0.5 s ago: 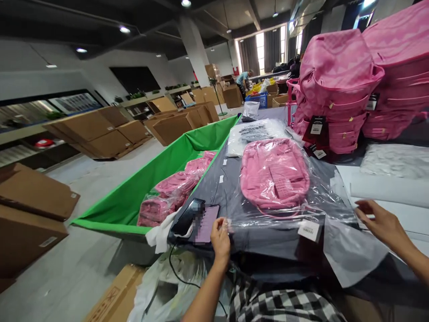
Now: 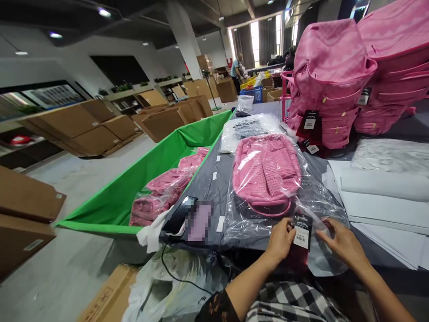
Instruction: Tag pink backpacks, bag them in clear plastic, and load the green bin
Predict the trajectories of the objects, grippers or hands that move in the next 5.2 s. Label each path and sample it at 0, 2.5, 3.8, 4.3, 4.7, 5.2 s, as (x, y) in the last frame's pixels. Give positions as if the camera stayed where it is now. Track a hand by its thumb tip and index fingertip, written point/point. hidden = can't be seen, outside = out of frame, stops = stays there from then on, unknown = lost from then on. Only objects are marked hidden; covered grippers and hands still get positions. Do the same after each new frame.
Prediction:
clear plastic bag: (275, 192) (278, 185) (283, 196) (282, 197) (282, 198) (279, 196)
white tissue sheet: (324, 246) (305, 181) (310, 192) stops
left hand: (294, 232)/(294, 223) (321, 184)/(319, 176) (224, 231)/(224, 232) (223, 220)/(223, 227) (219, 246)/(231, 243) (228, 250)/(238, 244)
right hand: (317, 228)/(321, 224) (343, 219)/(346, 210) unknown

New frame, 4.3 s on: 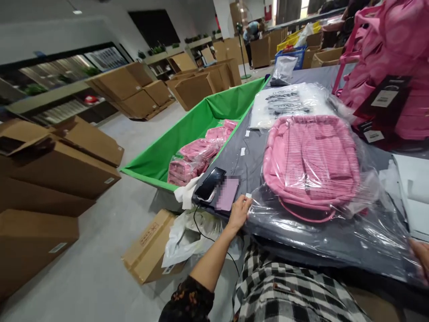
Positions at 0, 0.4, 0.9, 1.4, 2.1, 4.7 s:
clear plastic bag: (317, 190) (318, 191) (317, 188) (317, 179) (321, 178) (315, 172)
left hand: (250, 198)/(249, 204) (244, 222)/(256, 223) (252, 227)/(263, 225) (250, 189)/(256, 198) (303, 210)/(299, 211) (303, 198)/(301, 202)

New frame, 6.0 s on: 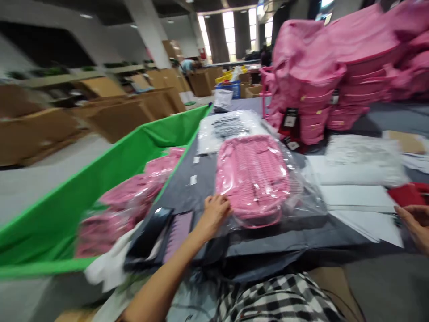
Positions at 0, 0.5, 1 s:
right hand: (395, 206)/(402, 210) outside outside

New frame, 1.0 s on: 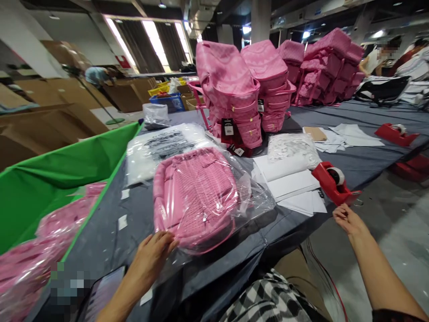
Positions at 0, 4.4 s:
pink backpack: (196, 197) outside
clear plastic bag: (206, 202) outside
pink patterned backpack: (226, 73) (228, 207)
left hand: (178, 237)/(177, 240) (169, 231)/(158, 221)
right hand: (336, 194)/(346, 208) (202, 277)/(217, 273)

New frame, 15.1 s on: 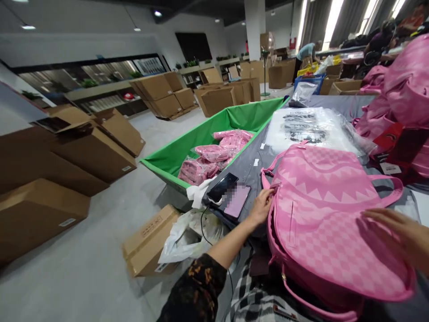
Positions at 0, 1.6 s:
pink patterned backpack: (332, 219) (333, 193)
left hand: (272, 198)/(276, 192) (369, 272)/(351, 261)

